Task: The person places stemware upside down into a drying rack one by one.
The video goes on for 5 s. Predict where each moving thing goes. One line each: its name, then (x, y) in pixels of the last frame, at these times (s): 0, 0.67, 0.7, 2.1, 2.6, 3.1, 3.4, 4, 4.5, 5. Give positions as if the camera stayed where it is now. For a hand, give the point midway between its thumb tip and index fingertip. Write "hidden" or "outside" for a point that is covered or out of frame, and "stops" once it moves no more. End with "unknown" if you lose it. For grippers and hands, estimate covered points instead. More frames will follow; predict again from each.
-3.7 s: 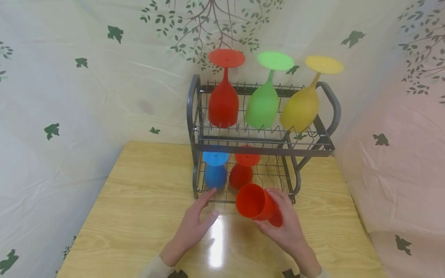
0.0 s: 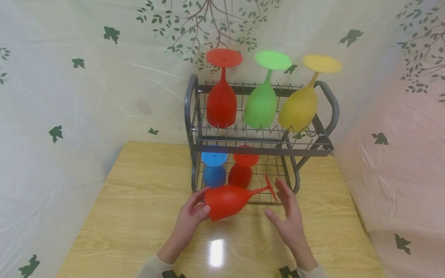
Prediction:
red plastic wine glass: (232, 200) (235, 198) (235, 198) (246, 197) (257, 192) (268, 186) (273, 181) (275, 177) (273, 176) (271, 176)
left hand: (210, 196) (213, 194) (213, 193) (222, 196) (222, 206) (220, 210) stops
right hand: (272, 194) (258, 197) (258, 198) (253, 198) (264, 194) (273, 187) (277, 182) (278, 177) (276, 173) (273, 176)

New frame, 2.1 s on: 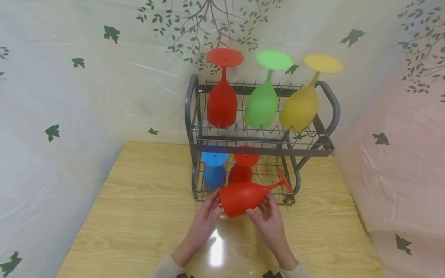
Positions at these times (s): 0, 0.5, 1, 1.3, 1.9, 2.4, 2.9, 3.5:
red plastic wine glass: (247, 198) (258, 193) (269, 186) (273, 181) (275, 177) (274, 176) (272, 176) (270, 176)
left hand: (222, 197) (223, 206) (220, 210) stops
right hand: (253, 198) (264, 195) (274, 187) (277, 182) (278, 177) (276, 173) (274, 176) (272, 176)

